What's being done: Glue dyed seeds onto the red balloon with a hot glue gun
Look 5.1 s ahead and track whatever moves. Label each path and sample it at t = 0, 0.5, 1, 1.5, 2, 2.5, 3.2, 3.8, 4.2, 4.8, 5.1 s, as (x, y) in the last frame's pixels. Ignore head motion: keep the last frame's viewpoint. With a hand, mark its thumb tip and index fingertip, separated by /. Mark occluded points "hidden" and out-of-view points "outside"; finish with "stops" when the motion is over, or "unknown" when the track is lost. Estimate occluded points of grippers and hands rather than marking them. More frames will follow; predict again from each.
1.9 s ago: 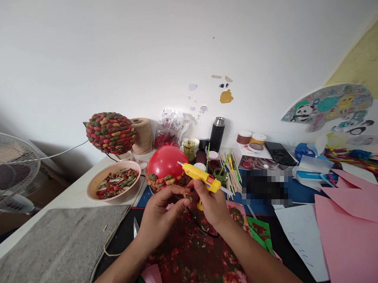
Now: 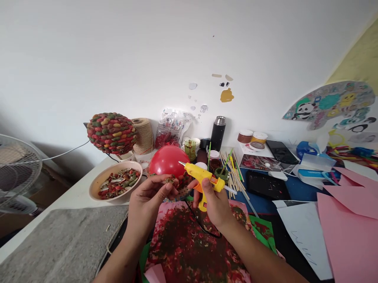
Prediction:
yellow hot glue gun: (203, 177) (202, 179) (195, 187) stops
dyed seed shell: (171, 182) (170, 179) (166, 177) stops
left hand: (172, 183)/(171, 178) (168, 180)/(163, 177) (166, 179)/(161, 176) (166, 180)/(162, 176) (166, 180)/(163, 176) (167, 180)/(163, 176) (166, 179)/(161, 176) (165, 179)/(162, 176) (164, 179)/(160, 176) stops
right hand: (204, 177)/(189, 190) (203, 178)/(188, 193) (192, 189)/(186, 206) (192, 190)/(189, 209) (189, 190)/(189, 210) (188, 190)/(191, 209) stops

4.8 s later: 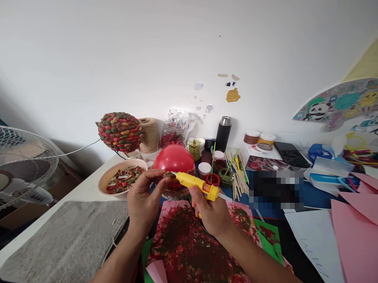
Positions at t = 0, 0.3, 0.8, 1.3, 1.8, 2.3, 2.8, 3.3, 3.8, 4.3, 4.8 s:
dyed seed shell: (169, 175) (168, 174) (168, 174) (156, 169) (97, 181) (157, 175) (158, 174) (163, 176) hidden hidden hidden
left hand: (167, 177)/(162, 173) (167, 177)/(162, 173) (167, 176)/(162, 173) (157, 172)/(151, 170) (102, 182)/(93, 179) (153, 175)/(154, 173) (156, 175)/(157, 173) (161, 175)/(164, 175) (164, 174)/(166, 174) stops
right hand: (191, 185)/(194, 206) (190, 185)/(194, 206) (190, 185)/(193, 207) (190, 186)/(193, 207) (196, 182)/(194, 201) (194, 182)/(192, 199) (191, 184)/(189, 199) (189, 185)/(188, 200) (188, 187)/(184, 197) (186, 188)/(187, 201) (185, 189)/(186, 203)

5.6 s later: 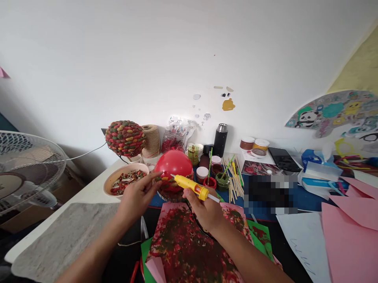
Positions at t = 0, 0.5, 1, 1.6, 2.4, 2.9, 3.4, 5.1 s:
yellow hot glue gun: (191, 186) (200, 183) (200, 180) (196, 180) (188, 177) (193, 173) (206, 170) hidden
left hand: (160, 181)/(162, 174) (185, 198)/(193, 199) (201, 204)/(201, 207) (202, 209)/(199, 213) (199, 202)/(188, 209) (183, 189)/(186, 204) (211, 255)/(205, 260) (283, 172)/(283, 163)
right hand: (185, 188)/(184, 199) (195, 184)/(191, 196) (198, 183)/(188, 186) (199, 182)/(183, 184) (185, 176)/(176, 188) (187, 173)/(182, 185) (201, 171)/(193, 183) unknown

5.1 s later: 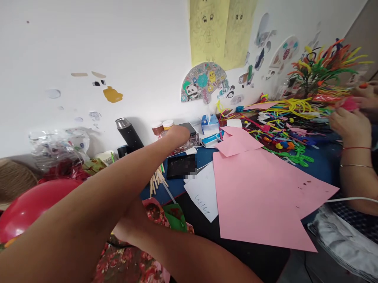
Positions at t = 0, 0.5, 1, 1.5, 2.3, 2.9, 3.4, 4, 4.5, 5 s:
yellow hot glue gun: hidden (110, 196) (109, 201) (111, 209) (105, 221) (91, 234) (88, 247) (82, 261) (81, 260) (86, 258)
black smartphone: (188, 129) (67, 112) outside outside outside outside outside outside outside outside
left hand: (188, 142)/(188, 136) (44, 135)/(55, 127) unknown

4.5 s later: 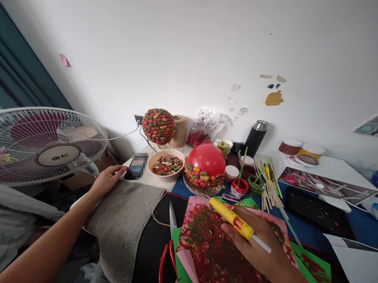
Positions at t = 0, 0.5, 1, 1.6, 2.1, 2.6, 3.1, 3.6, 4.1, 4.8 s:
yellow hot glue gun: (232, 219) (231, 219) (235, 213) (247, 201) (238, 179) (240, 192) (251, 187) (254, 181) (247, 182) (239, 185)
left hand: (125, 167)/(128, 170) (123, 159)/(121, 156) (175, 197)/(181, 197) (221, 238)/(223, 242) (210, 218)/(225, 221) (207, 219)/(223, 221) (208, 210)/(214, 212) (192, 188)/(197, 186) (169, 164)/(172, 163) (180, 162)/(176, 164)
right hand: (223, 221)/(229, 229) (222, 222)/(225, 226) (226, 214)/(225, 220) (237, 202)/(231, 212) (229, 180)/(221, 186) (230, 193)/(224, 197) (243, 188)/(230, 192) (249, 182)/(236, 191) (240, 184)/(231, 191) (232, 188)/(228, 195)

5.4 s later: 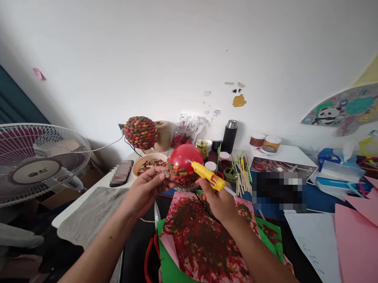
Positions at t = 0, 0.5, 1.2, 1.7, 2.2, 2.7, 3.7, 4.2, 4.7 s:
yellow hot glue gun: (208, 176) (216, 170) (220, 170) (219, 170) (219, 170) (230, 169) (214, 177) (207, 180) (208, 179)
dyed seed shell: (167, 174) (197, 166) (198, 180) hidden hidden hidden (179, 162) (182, 164) (184, 166)
left hand: (166, 173)/(168, 171) (196, 167)/(195, 165) (201, 183)/(202, 179) (204, 188)/(207, 183) (205, 188)/(207, 184) (215, 209)/(217, 205) (180, 162)/(178, 159) (184, 165)/(181, 162) (185, 167)/(182, 163)
right hand: (200, 178)/(197, 186) (212, 169)/(204, 182) (218, 167)/(207, 179) (219, 167)/(202, 174) (219, 168)/(202, 175) (231, 165)/(212, 173) (209, 179)/(198, 184) (201, 182)/(197, 196) (202, 180)/(200, 196)

